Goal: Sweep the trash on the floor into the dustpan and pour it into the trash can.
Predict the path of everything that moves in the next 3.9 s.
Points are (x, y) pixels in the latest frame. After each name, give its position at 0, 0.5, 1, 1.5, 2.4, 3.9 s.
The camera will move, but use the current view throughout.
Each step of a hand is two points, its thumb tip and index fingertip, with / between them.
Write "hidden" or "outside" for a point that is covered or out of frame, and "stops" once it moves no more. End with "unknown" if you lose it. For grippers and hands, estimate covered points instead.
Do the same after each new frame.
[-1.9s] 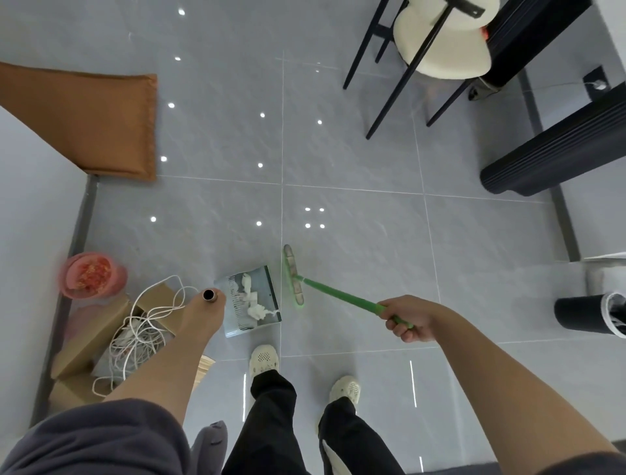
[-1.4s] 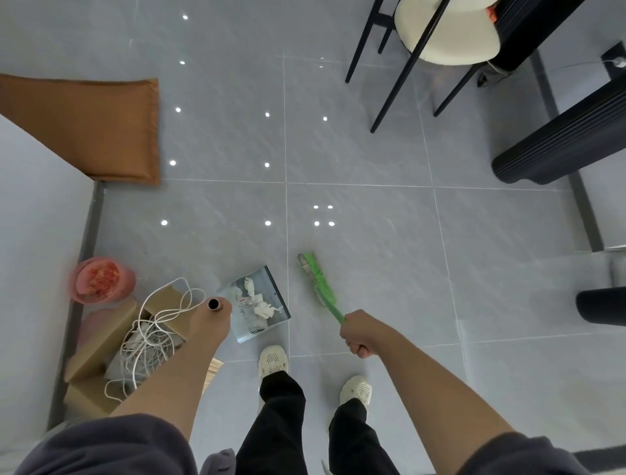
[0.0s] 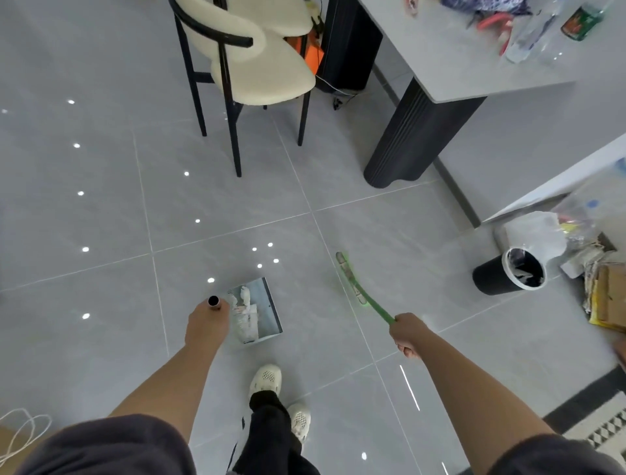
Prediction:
green broom: (364, 295) (327, 276) (343, 269) (471, 237) (517, 156) (574, 186)
long-handled blue-gray dustpan: (253, 311) (262, 295) (275, 284) (378, 246) (462, 176) (513, 179)
pile of white paper trash: (246, 315) (260, 298) (272, 285) (377, 245) (461, 175) (511, 178)
left hand: (217, 303)/(219, 321) (226, 299)/(231, 309) (248, 277)/(251, 296) (354, 233)/(359, 246) (444, 169)/(452, 173) (495, 161)/(502, 170)
right hand: (404, 332)/(395, 334) (361, 309)/(355, 312) (409, 295)/(390, 289) (518, 264)/(502, 265) (537, 178)/(533, 182) outside/(621, 206)

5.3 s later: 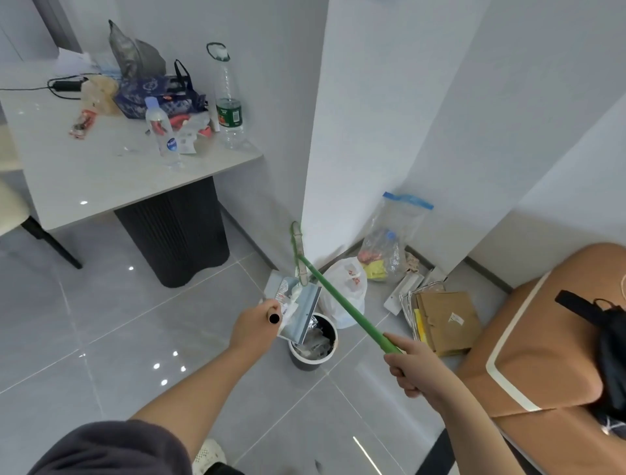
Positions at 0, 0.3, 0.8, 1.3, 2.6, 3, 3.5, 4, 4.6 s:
green broom: (337, 297) (347, 306) (366, 329) (373, 332) (384, 340) (380, 342) (373, 341) (336, 355) (310, 336)
long-handled blue-gray dustpan: (291, 306) (303, 312) (316, 326) (320, 322) (321, 299) (320, 287) (279, 314) (196, 413) (188, 448)
pile of white paper trash: (290, 303) (301, 307) (309, 321) (313, 316) (313, 339) stops
left hand: (272, 310)/(272, 321) (282, 334)/(286, 339) (289, 350)/(294, 350) (266, 377)/(266, 380) (240, 386)/(246, 371) (237, 381)/(244, 354) (219, 341)/(232, 336) (179, 351)/(190, 364) (168, 387)/(167, 397)
right hand: (390, 361)/(378, 332) (401, 370)/(385, 340) (410, 393)/(397, 364) (420, 399)/(407, 368) (424, 401)/(411, 374) (420, 401)/(405, 378) (417, 396)/(403, 378) (379, 395)/(367, 382) (352, 340)/(350, 336)

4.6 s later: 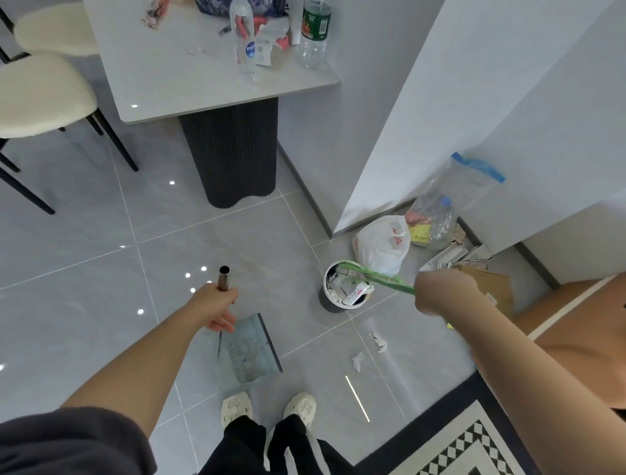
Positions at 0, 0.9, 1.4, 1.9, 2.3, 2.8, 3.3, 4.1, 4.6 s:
green broom: (383, 280) (362, 278) (379, 266) (441, 291) (417, 315) (407, 351) (338, 343) (323, 338) (290, 334)
long-handled blue-gray dustpan: (248, 350) (270, 312) (267, 335) (287, 328) (305, 326) (305, 324) (295, 330) (266, 323) (245, 322)
crumpled white tissue scrap: (379, 342) (379, 342) (379, 342) (379, 342) (379, 342) (379, 342) (310, 337) (252, 310) (252, 310)
crumpled white tissue scrap: (357, 361) (357, 361) (357, 361) (357, 361) (357, 361) (357, 361) (307, 354) (249, 340) (249, 340)
left hand: (236, 294)/(233, 303) (256, 291)/(252, 297) (257, 295)/(255, 302) (277, 304)/(270, 307) (289, 318)/(285, 320) (291, 325)/(293, 326) (270, 324)/(272, 328) (238, 321)/(238, 328) (216, 322)/(218, 326)
right hand: (431, 294)/(425, 290) (385, 261)/(381, 261) (425, 245)/(414, 250) (516, 344)/(493, 327) (449, 370)/(440, 361) (424, 394)/(419, 393) (362, 377)/(359, 370) (344, 368)/(342, 368) (301, 369)/(300, 372)

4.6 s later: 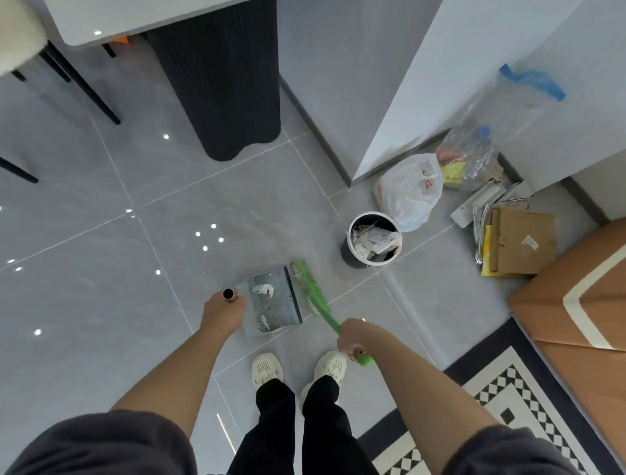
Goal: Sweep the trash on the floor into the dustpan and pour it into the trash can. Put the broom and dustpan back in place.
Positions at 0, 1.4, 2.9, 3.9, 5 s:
green broom: (326, 312) (561, 296) (565, 297) (539, 257) (322, 176)
long-handled blue-gray dustpan: (269, 301) (464, 263) (458, 264) (480, 254) (211, 197)
crumpled white tissue scrap: (263, 290) (479, 256) hidden hidden hidden
left hand: (236, 303)/(238, 308) (421, 367)/(403, 360) (344, 369)/(355, 326) (326, 338)/(346, 311) (200, 43)/(229, 42)
right hand: (343, 353)/(342, 356) (625, 379)/(577, 338) (611, 376)/(576, 338) (577, 330)/(545, 294) (355, 117)/(352, 118)

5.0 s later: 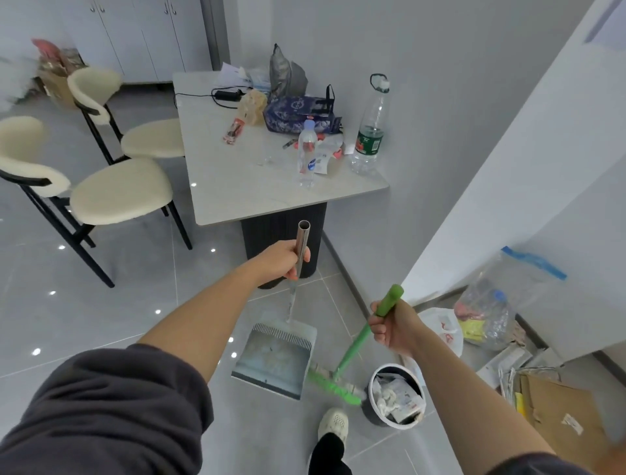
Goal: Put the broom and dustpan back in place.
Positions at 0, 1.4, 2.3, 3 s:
green broom: (354, 348) (388, 267) (391, 266) (389, 273)
long-handled blue-gray dustpan: (276, 357) (347, 265) (362, 257) (358, 258)
left hand: (290, 262)/(307, 263) (367, 242)/(365, 248) (381, 236)/(381, 236) (382, 245)/(381, 240)
right hand: (380, 308)/(378, 312) (405, 253)/(405, 257) (404, 248)/(403, 255) (400, 255)/(401, 261)

